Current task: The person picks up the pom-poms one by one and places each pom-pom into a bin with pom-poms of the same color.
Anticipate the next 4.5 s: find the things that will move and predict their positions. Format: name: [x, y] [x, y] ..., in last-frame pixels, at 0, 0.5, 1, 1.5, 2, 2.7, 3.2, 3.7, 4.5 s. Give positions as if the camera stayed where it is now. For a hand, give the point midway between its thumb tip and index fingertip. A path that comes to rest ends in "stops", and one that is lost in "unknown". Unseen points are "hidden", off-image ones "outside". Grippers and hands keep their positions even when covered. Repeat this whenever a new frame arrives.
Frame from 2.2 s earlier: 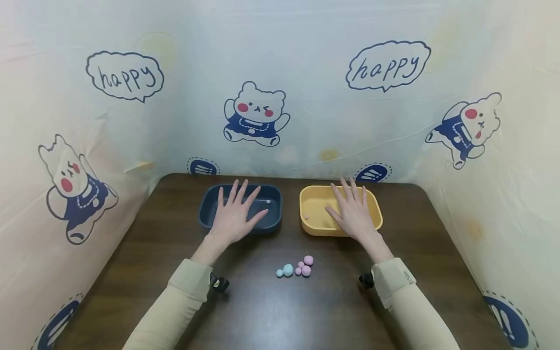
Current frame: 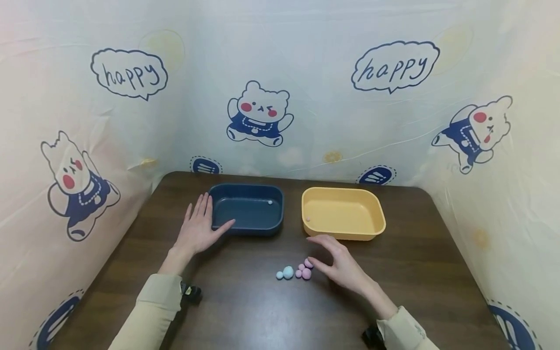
large light blue pom-pom: [288, 272] [288, 272] [288, 272] [288, 272] [288, 271] [289, 263] [288, 258] [290, 244] [284, 233]
right hand: [300, 251] [286, 266] [282, 272] [281, 270] [280, 273] [281, 265] [280, 259] [281, 247] [276, 235]

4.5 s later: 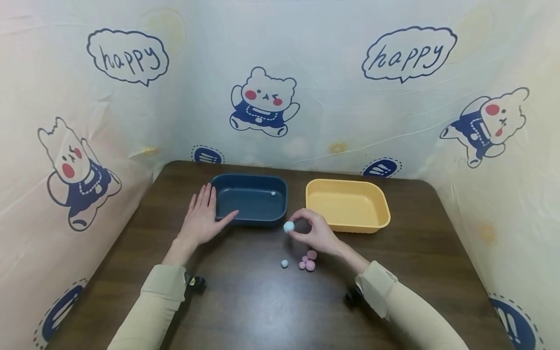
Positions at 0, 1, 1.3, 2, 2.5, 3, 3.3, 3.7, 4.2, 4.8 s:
large light blue pom-pom: [289, 227] [281, 202] [277, 200] [263, 198] [258, 200] [259, 202] [263, 207] stops
right hand: [280, 228] [273, 204] [269, 201] [255, 199] [250, 201] [250, 201] [251, 201] [256, 204] [267, 225] [276, 252]

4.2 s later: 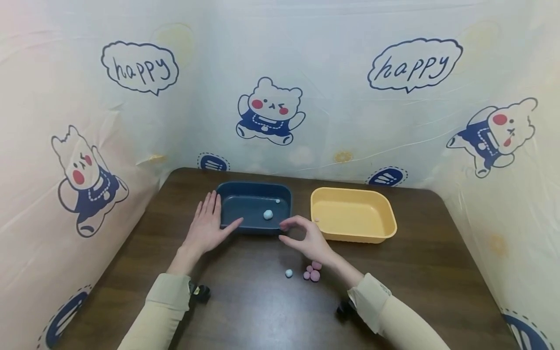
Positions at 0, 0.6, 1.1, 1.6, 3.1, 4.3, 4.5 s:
small light blue pom-pom: [289, 273] [289, 273] [289, 273] [289, 273] [293, 249] [288, 213] [285, 208]
right hand: [272, 232] [281, 260] [285, 268] [282, 273] [284, 251] [279, 214] [277, 209]

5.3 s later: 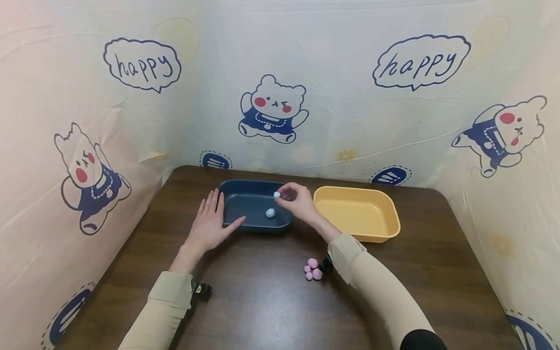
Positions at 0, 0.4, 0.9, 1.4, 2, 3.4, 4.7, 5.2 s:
small light blue pom-pom: [277, 194] [271, 193] [284, 207] stops
right hand: [268, 196] [264, 195] [264, 196] [270, 199] [281, 207] [334, 207] [375, 210] [376, 209]

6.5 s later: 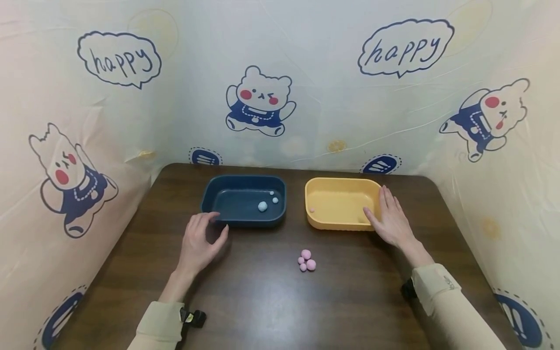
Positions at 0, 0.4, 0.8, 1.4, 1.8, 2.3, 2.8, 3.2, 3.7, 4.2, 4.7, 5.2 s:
small pink pom-pom: [301, 260] [301, 260] [301, 260] [301, 260] [301, 260] [301, 260] [301, 260] [302, 260] [306, 260] [303, 255] [298, 245] [297, 237]
left hand: [214, 222] [229, 232] [249, 239] [271, 247] [281, 251] [290, 255] [293, 257] [295, 260] [299, 261] [296, 256] [291, 248] [290, 240]

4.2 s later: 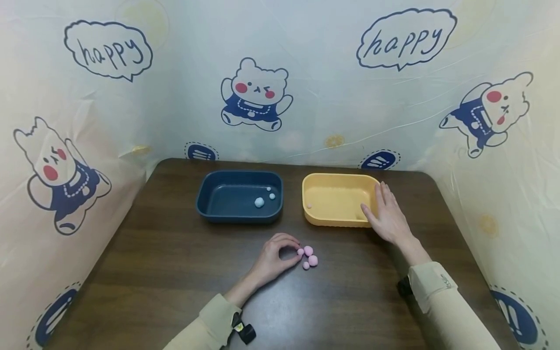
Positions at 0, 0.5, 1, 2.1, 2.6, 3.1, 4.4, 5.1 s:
small pink pom-pom: [300, 252] [295, 242] [294, 234] [299, 219] [307, 213] [314, 208] hidden [314, 208]
left hand: [293, 253] [287, 245] [287, 237] [291, 222] [300, 217] [306, 210] [313, 195] [302, 210]

